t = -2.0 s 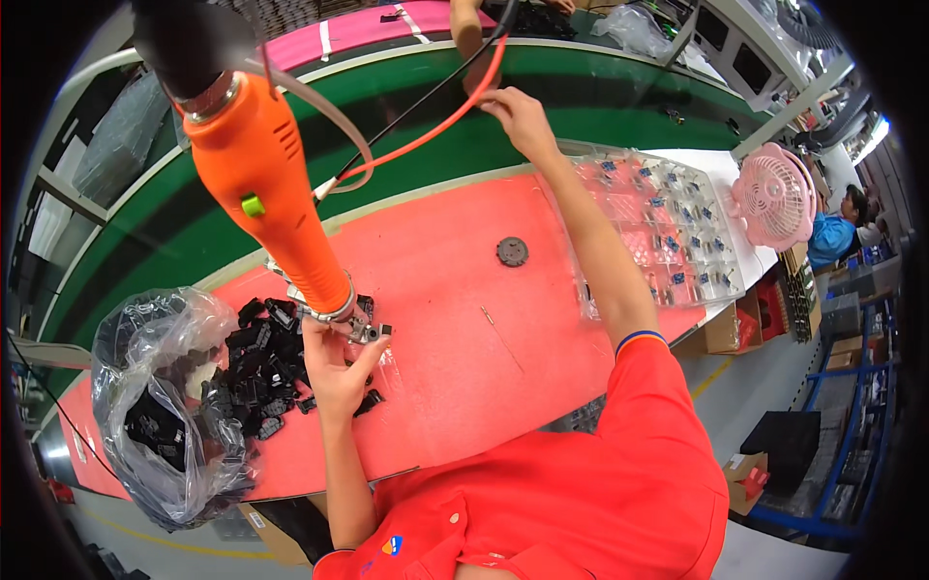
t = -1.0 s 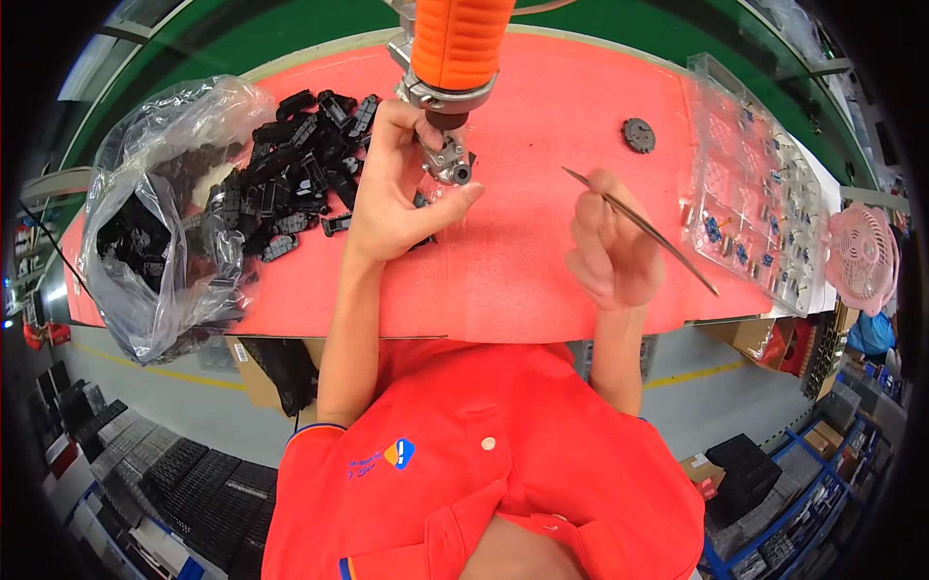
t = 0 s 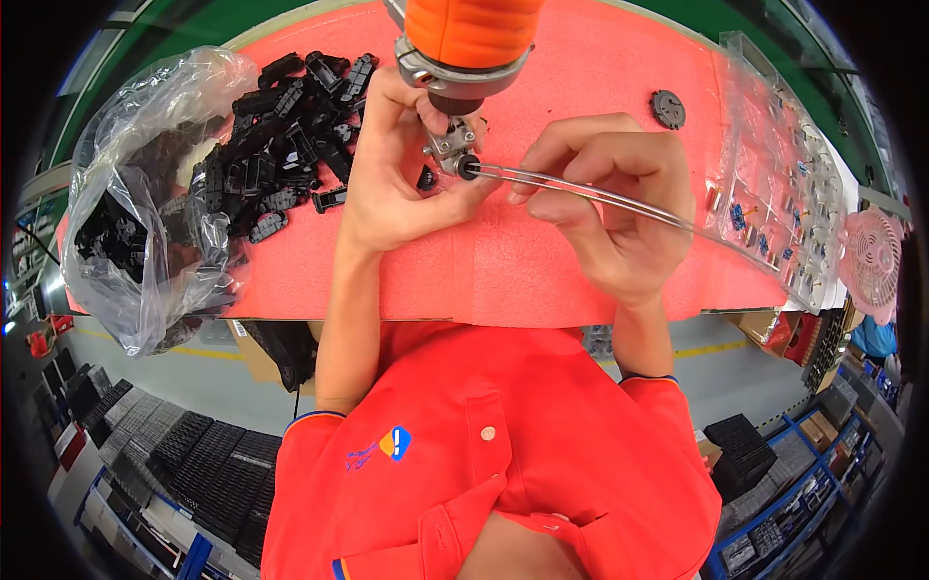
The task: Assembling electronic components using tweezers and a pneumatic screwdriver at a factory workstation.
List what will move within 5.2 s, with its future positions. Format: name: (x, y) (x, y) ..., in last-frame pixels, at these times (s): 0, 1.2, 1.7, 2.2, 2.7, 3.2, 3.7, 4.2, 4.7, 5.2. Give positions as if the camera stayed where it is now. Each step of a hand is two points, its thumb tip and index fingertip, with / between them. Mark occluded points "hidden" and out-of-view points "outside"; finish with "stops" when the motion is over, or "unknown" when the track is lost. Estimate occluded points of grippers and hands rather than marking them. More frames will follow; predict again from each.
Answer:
orange pneumatic screwdriver: (464, 41) (456, 36) (466, 36) (485, 36) (502, 36) (514, 36) (484, 34) (493, 37) (450, 45) (432, 49)
metal tweezers: (639, 207) (647, 218) (644, 187) (632, 177) (625, 170) (641, 184) (694, 190) (673, 155) (723, 179) (665, 209)
left hand: (490, 180)/(425, 115) (491, 177)/(423, 104) (492, 177)/(428, 104) (490, 171)/(434, 109) (500, 168)/(447, 106) (505, 170)/(452, 106) (498, 162)/(433, 100) (539, 185)/(528, 140) (515, 170)/(518, 127) (486, 194)/(508, 125)
right hand: (527, 192)/(577, 158) (531, 186)/(585, 170) (524, 174)/(570, 150) (506, 167)/(521, 134) (518, 159)/(529, 143) (541, 160)/(559, 152) (702, 185)/(693, 159) (697, 143)/(682, 137) (769, 185)/(738, 163) (579, 195)/(610, 167)

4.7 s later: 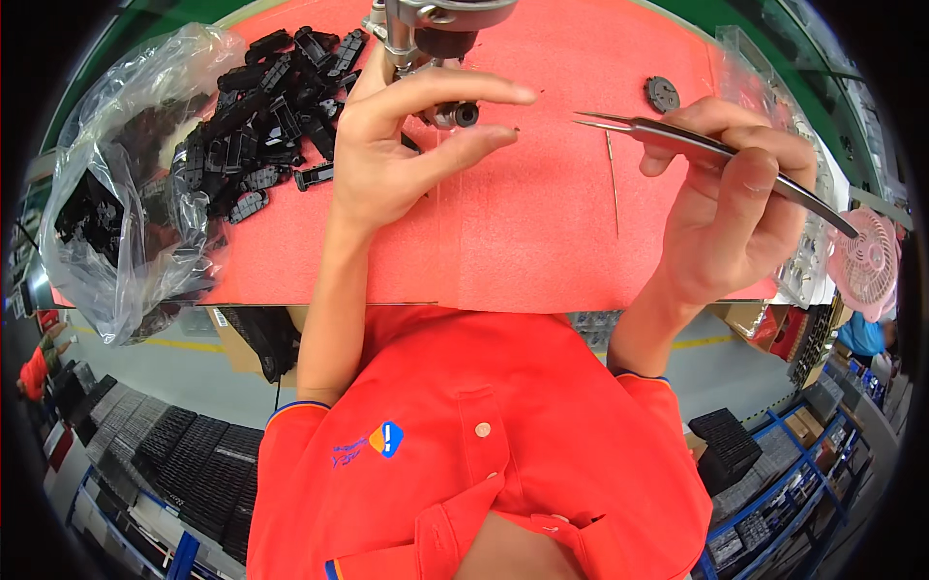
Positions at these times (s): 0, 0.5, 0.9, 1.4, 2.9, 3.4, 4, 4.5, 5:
orange pneumatic screwdriver: (443, 17) (425, 20) (427, 19) (447, 19) (443, 27) (447, 20) (477, 24) (447, 22) (450, 25)
metal tweezers: (723, 152) (667, 177) (649, 196) (625, 179) (706, 164) (656, 165) (630, 149) (668, 160) (649, 150)
left hand: (505, 145)/(510, 100) (474, 170)/(500, 98) (466, 169)/(496, 96) (467, 151)/(491, 75) (500, 142)/(503, 105) (500, 144)/(513, 81) (501, 134)/(527, 72) (487, 140)/(504, 71) (487, 140)/(508, 77)
right hand: (770, 159)/(737, 139) (578, 160)/(610, 132) (527, 167)/(561, 137) (477, 148)/(510, 131) (721, 157)/(704, 139) (559, 132)/(592, 120) (520, 119)/(537, 111) (594, 119)/(619, 117) (540, 126)/(560, 105)

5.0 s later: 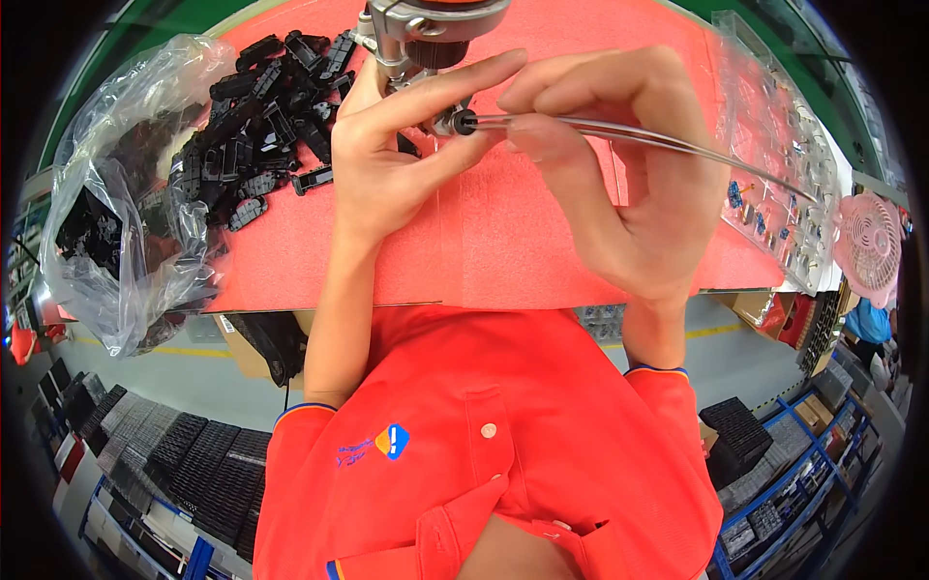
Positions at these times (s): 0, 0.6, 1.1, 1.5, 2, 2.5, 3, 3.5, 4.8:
orange pneumatic screwdriver: (438, 19) (437, 21) (414, 22) (424, 27) (427, 23) (437, 14) outside outside outside
metal tweezers: (650, 138) (618, 103) (672, 138) (633, 181) (636, 169) (584, 179) (575, 135) (584, 127) (587, 116)
left hand: (484, 134)/(501, 68) (475, 128)/(488, 55) (470, 133)/(483, 64) (448, 167)/(480, 99) (447, 166)/(484, 98) (443, 161)/(485, 87) (451, 144)/(492, 76) (459, 140)/(495, 68) (477, 139)/(494, 80)
right hand: (535, 117)/(554, 94) (507, 109)/(517, 91) (602, 121)/(621, 107) (555, 175)/(612, 136) (546, 169)/(591, 129) (487, 166)/(499, 133) (491, 136)/(495, 108) (517, 124)/(538, 107) (574, 125)/(603, 109)

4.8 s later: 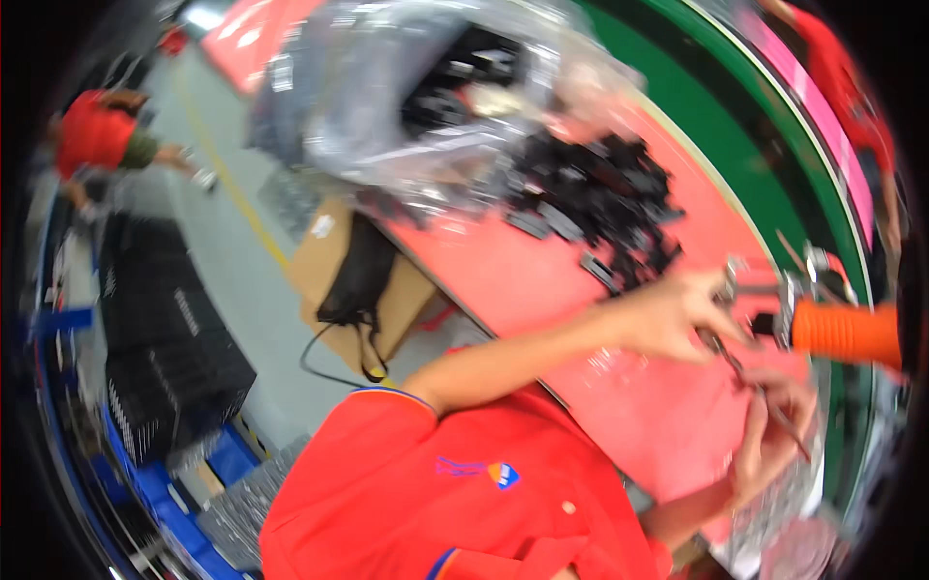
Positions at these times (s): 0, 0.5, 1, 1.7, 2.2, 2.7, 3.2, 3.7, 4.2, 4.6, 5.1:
orange pneumatic screwdriver: (827, 329) (770, 300) (754, 299) (758, 297) (760, 301) (757, 298) (754, 295) (753, 294) (747, 289) (746, 288) (748, 297)
metal tweezers: (762, 394) (773, 436) (763, 431) (756, 421) (757, 410) (770, 428) (760, 428) (751, 413) (770, 442) (774, 440) (749, 443)
left hand: (704, 353)/(743, 344) (691, 342)/(742, 344) (683, 348)/(732, 351) (683, 347)/(732, 345) (687, 349)/(738, 345) (686, 343)/(738, 344) (686, 349)/(734, 348) (685, 345)/(732, 343) (678, 347)/(726, 345) (675, 348)/(720, 345) (676, 353)/(725, 352)
right hand: (754, 393)/(770, 397) (761, 413)/(794, 429) (735, 408)/(767, 415) (725, 385)/(753, 384) (727, 372)/(748, 373) (743, 403)/(774, 407) (729, 393)/(761, 393) (720, 376)/(743, 377) (750, 414)/(776, 421) (760, 418)/(775, 418) (718, 426)/(747, 430)

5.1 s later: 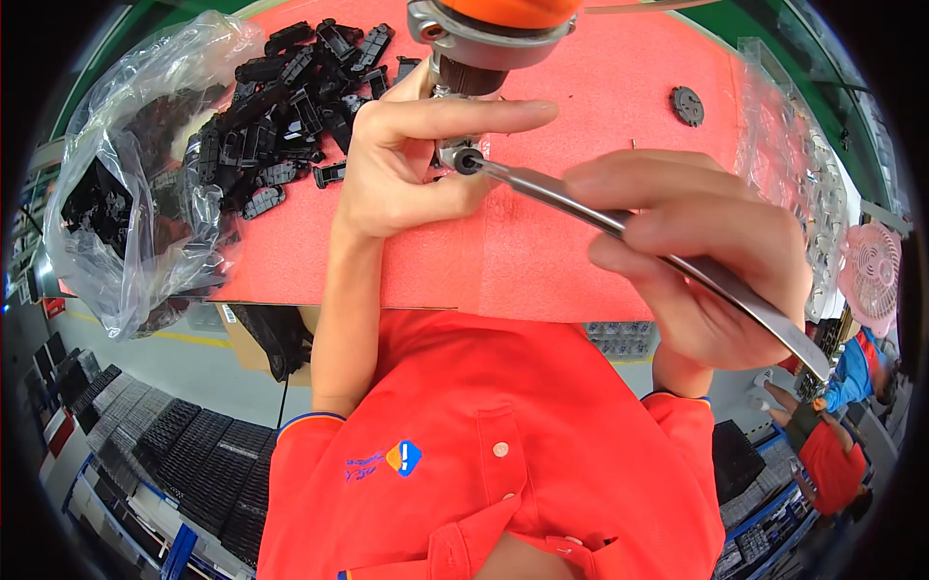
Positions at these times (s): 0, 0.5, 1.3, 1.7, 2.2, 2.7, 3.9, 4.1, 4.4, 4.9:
orange pneumatic screwdriver: (495, 28) (494, 36) outside outside outside outside (430, 14) (430, 10) outside outside
metal tweezers: (668, 249) (682, 231) (620, 217) (585, 159) (664, 235) (728, 183) (720, 209) (685, 205) (679, 197) (713, 101)
left hand: (477, 181)/(532, 121) (475, 176)/(537, 120) (489, 155)/(532, 92) (489, 141)/(528, 79) (488, 150)/(553, 79) (507, 165)/(559, 105) (441, 148)/(494, 109) (443, 134)/(493, 97) (451, 129)/(486, 106) (314, 56)/outside
right hand: (587, 249)/(624, 239) (614, 224)/(604, 219) (564, 180)/(533, 174) (526, 173)/(499, 151) (582, 181)/(566, 185) (670, 174)/(716, 180) (713, 238)/(756, 209) (647, 254)/(692, 212) (611, 219)/(672, 183) (558, 137)/(662, 62)

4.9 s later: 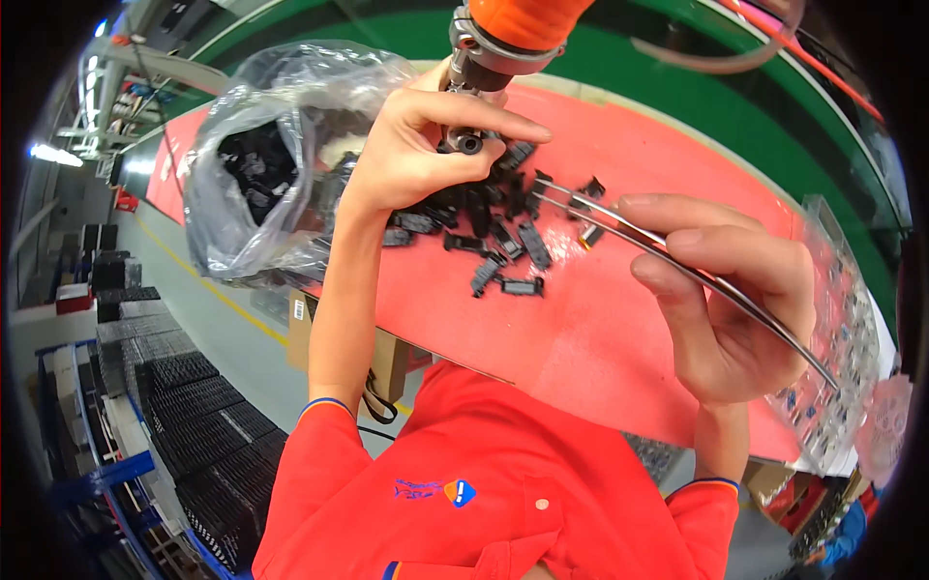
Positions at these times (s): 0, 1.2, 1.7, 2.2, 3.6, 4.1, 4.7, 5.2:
orange pneumatic screwdriver: (520, 29) hidden (216, 19) (97, 151) (160, 58) (178, 43) (223, 13) (229, 8)
metal tweezers: (697, 270) (64, 314) (203, 361) (170, 390) (152, 367) (173, 363) (219, 359) (213, 333)
left hand: (488, 155)/(532, 132) (204, 235)/(212, 235) (248, 316)/(250, 311) (225, 367)/(234, 350) (250, 319)/(255, 319) (257, 333)/(255, 324) (276, 319)/(269, 308) (273, 318)/(270, 311)

